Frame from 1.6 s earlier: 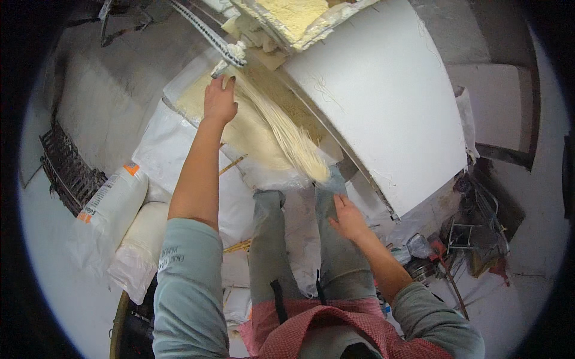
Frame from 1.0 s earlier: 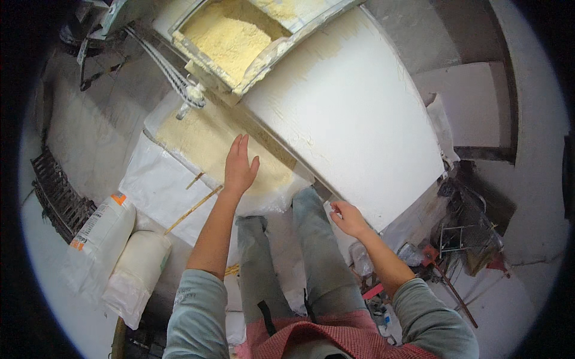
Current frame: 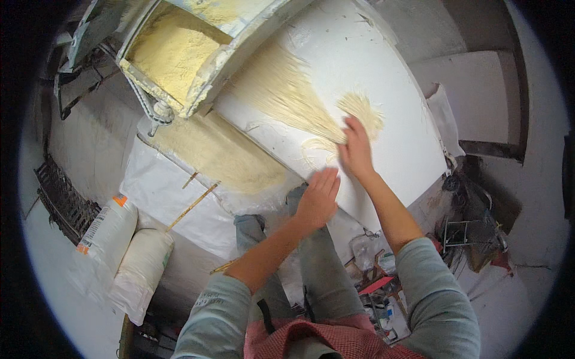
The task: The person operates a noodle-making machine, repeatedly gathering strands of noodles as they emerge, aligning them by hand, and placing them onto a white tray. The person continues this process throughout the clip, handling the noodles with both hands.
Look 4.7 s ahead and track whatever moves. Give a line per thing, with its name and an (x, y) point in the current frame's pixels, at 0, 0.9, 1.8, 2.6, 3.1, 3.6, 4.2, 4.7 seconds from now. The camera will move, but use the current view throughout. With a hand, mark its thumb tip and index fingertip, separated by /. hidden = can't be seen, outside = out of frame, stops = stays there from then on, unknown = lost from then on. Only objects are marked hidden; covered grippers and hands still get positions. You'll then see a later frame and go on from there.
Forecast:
bundle of noodles: (310, 112) (336, 218) hidden hidden hidden hidden hidden hidden
bundle of noodles: hidden hidden hidden (285, 71) (302, 103) (336, 128) (287, 280) (180, 165)
left hand: (333, 204)/(336, 177) (343, 227)/(354, 200) (192, 142)/(191, 123) (259, 102)/(226, 88) (333, 172)/(332, 148) (334, 213)/(333, 181) (292, 216)/(291, 208) (261, 212)/(254, 208)
right hand: (343, 143)/(345, 131) (350, 296)/(346, 275) (307, 240)/(310, 226) (324, 25)/(348, 7) (317, 122)/(315, 109) (380, 188)/(381, 179) (266, 356)/(247, 339) (177, 170)/(170, 165)

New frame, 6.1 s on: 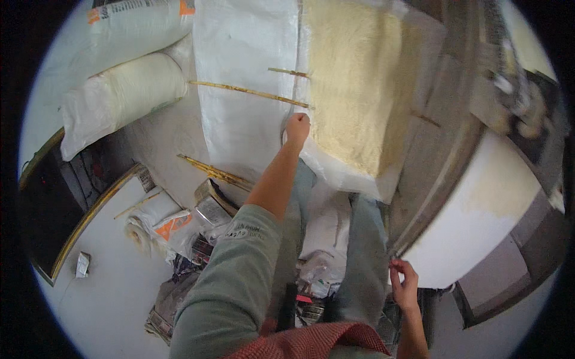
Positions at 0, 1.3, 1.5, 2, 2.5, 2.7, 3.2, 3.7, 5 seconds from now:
bundle of noodles: (499, 180) (499, 180) (499, 180) (469, 200) (477, 216) (476, 249) outside (229, 99) (217, 74)
bundle of noodles: hidden hidden hidden hidden hidden hidden (490, 183) (490, 183) (487, 202)
left hand: (306, 116)/(306, 117) (330, 164)/(331, 159) (400, 221)/(411, 204) (410, 256)/(425, 245) (441, 256)/(464, 245) (453, 263)/(471, 258) (417, 262)/(422, 254) (215, 154)/(216, 148) (420, 248)/(436, 225)
right hand: (395, 268)/(395, 262) (406, 258)/(416, 250) (484, 240)/(498, 247) (434, 234)/(450, 229) (439, 261)/(445, 247) (449, 308)/(459, 282) unknown

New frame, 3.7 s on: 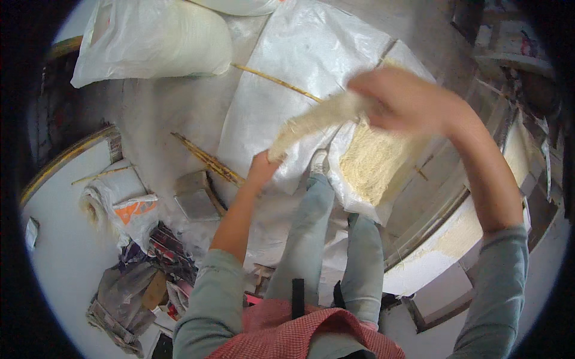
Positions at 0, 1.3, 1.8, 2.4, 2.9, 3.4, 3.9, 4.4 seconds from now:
bundle of noodles: (319, 117) (274, 73) (274, 73) (274, 73) (274, 73) hidden hidden hidden
bundle of noodles: (454, 229) (453, 235) (443, 240) (471, 289) (397, 173) hidden hidden hidden
left hand: (284, 160)/(279, 154) (409, 261)/(420, 247) (406, 262)/(419, 252) (435, 262)/(439, 261) (317, 182)/(313, 179) (297, 184)/(294, 173) (358, 211)/(357, 202) (359, 218)/(357, 212)
right hand: (378, 117)/(353, 89) (434, 245)/(447, 248) (413, 264)/(417, 262) (460, 324)/(462, 310) (456, 199)/(448, 180) (495, 218)/(499, 212) (503, 212)/(506, 208) (447, 202)/(446, 191)

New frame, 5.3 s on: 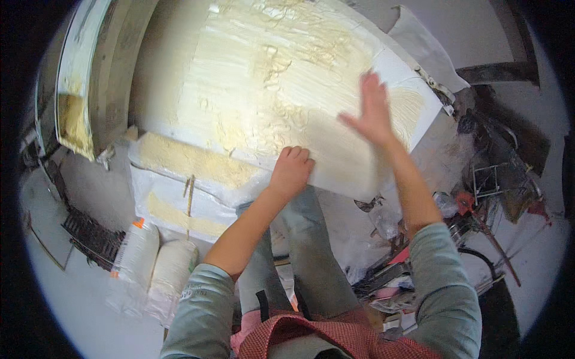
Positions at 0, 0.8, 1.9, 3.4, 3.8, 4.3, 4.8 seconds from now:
bundle of noodles: (314, 99) (342, 118) (298, 115) hidden hidden hidden hidden
bundle of noodles: hidden (229, 33) (229, 33) (351, 125) (248, 318) (175, 330) (172, 251)
left hand: (302, 171)/(309, 165) (325, 193)/(333, 184) (209, 74)/(216, 58) (342, 211)/(338, 171) (333, 254)/(341, 224) (220, 271)/(214, 262) (239, 247)/(233, 244)
right hand: (340, 116)/(363, 76) (404, 162)/(409, 154) (393, 214)/(384, 166) (405, 195)/(410, 170) outside/(309, 345) outside/(161, 344) (170, 230)/(170, 227)

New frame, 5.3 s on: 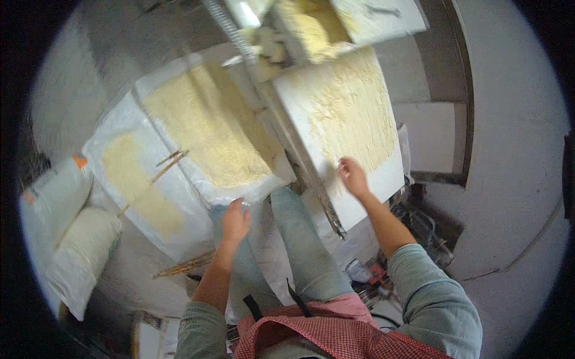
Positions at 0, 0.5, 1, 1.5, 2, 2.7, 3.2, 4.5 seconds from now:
bundle of noodles: (350, 112) (343, 103) (350, 138) (378, 158) (206, 252) hidden hidden hidden
bundle of noodles: hidden hidden (333, 68) (333, 68) (333, 68) (333, 68) (333, 68) (366, 162)
left hand: (248, 210)/(241, 196) (337, 182)/(335, 160) (322, 210)/(324, 193) (363, 180)/(368, 166) (230, 220)/(225, 212) (223, 228)/(217, 222) (325, 183)/(320, 157) (354, 161)/(355, 151)
right hand: (339, 170)/(342, 160) (341, 144)/(358, 128) (369, 184)/(373, 180) (392, 210)/(381, 198) (217, 302)/(184, 280) (252, 195)/(249, 187) (367, 118)/(383, 112) (415, 204)/(388, 184)

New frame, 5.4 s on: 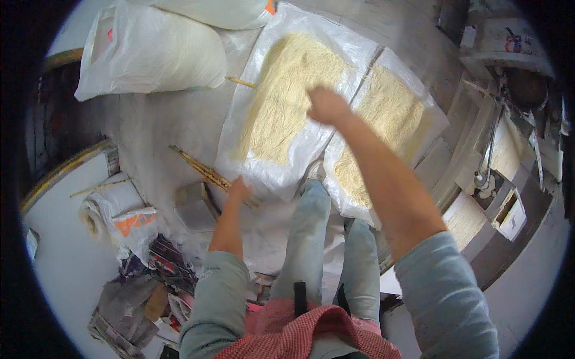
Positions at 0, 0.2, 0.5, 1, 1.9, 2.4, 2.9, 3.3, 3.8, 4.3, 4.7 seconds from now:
bundle of noodles: (463, 220) (463, 220) (463, 220) (463, 220) (451, 248) (458, 282) (321, 134) hidden hidden hidden hidden
left hand: (254, 186)/(248, 180) (283, 200)/(279, 196) (356, 212)/(357, 201) (405, 255)/(418, 242) (440, 258)/(454, 248) (433, 249)/(436, 244) (306, 185)/(291, 168) (342, 200)/(338, 188) (415, 245)/(428, 230) (406, 264)/(414, 258) (418, 260)/(432, 246)
right hand: (312, 115)/(308, 101) (349, 203)/(347, 194) (415, 254)/(415, 252) (438, 240)/(446, 245) (442, 271)/(442, 260) (479, 310)/(478, 295) (381, 116)/(369, 104) (372, 225)/(371, 219) (453, 247)/(458, 253) (424, 256)/(428, 254) (430, 268)/(430, 261)

